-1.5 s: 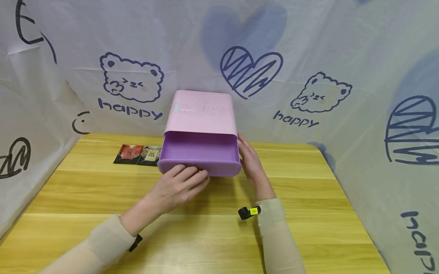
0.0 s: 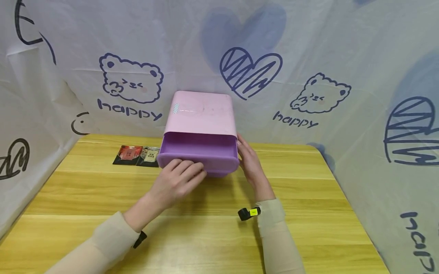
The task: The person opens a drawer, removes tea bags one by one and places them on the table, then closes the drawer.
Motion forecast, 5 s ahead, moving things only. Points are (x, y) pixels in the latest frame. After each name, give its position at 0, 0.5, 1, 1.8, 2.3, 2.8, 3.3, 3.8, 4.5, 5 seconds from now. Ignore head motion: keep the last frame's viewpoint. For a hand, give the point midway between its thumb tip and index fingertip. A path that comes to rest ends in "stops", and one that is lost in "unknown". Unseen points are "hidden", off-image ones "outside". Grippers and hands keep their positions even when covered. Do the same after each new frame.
purple top drawer: (200, 155) (200, 151) (200, 146) (201, 141) stops
left hand: (202, 171) (202, 164) (202, 157) (202, 149) (202, 147) (203, 149) (202, 155) (201, 162) (200, 160) (198, 162)

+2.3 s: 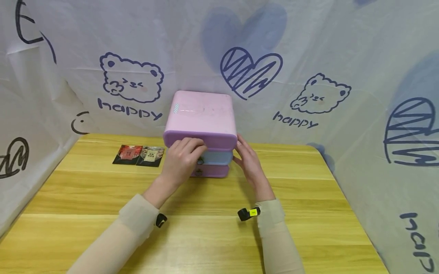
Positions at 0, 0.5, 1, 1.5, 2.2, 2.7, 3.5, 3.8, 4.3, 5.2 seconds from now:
light blue middle drawer: (208, 158) (208, 158) (208, 158) (208, 158) (208, 158) (208, 158) (207, 158) (206, 159) (204, 161) (201, 166)
left hand: (203, 146) (203, 149) (202, 155) (201, 161) (200, 160) (198, 162) (199, 160) (200, 162) (200, 166) (199, 174)

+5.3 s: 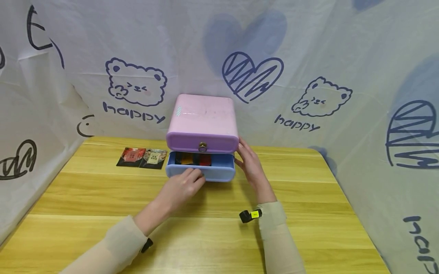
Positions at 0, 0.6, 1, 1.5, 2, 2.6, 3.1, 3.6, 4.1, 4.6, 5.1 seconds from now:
light blue middle drawer: (203, 168) (202, 172) (201, 175) stops
dark tea bag with orange label: (187, 160) (187, 160) (187, 160) (187, 160) (187, 160) (187, 160) (187, 160) (187, 160) (191, 168) (189, 170) (189, 171)
left hand: (201, 177) (201, 184) (200, 189) (199, 193) (202, 195) (203, 194) (200, 181) (190, 164) (194, 167) (196, 170) (194, 170)

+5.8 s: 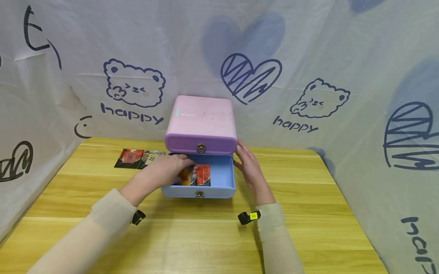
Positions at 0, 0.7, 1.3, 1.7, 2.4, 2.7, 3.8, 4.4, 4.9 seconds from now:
dark tea bag with orange label: (185, 176) (183, 177) (183, 176) (181, 176) (177, 165) (173, 163) (134, 171) (122, 177) (119, 181)
left hand: (190, 171) (190, 170) (189, 172) (186, 170) (178, 157) (174, 153) (139, 157) (128, 165) (128, 168)

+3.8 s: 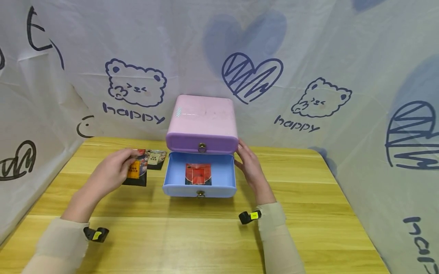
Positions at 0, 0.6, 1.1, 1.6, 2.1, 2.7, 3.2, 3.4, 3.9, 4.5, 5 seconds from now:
dark tea bag with orange label: (135, 170) (123, 176) (121, 180) (122, 179) (123, 178) (124, 179) (125, 177) (127, 176) (127, 177) (121, 177) (121, 177)
left hand: (141, 157) (129, 164) (130, 167) (130, 167) (130, 165) (129, 164) (134, 174) (135, 175) (135, 175) (135, 170) (144, 158)

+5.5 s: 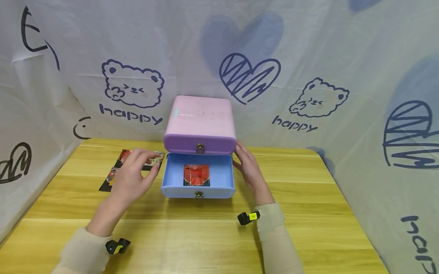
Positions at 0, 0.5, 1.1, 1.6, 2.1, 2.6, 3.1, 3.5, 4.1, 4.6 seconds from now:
red and black tea bag: (197, 176) (197, 176) (197, 176) (198, 175) (199, 176) (199, 176) (199, 176) (199, 172) (198, 169) (196, 166)
left hand: (160, 159) (183, 164) (195, 172) (200, 176) (202, 176) (201, 177) (202, 177) (201, 175) (199, 170) (196, 166)

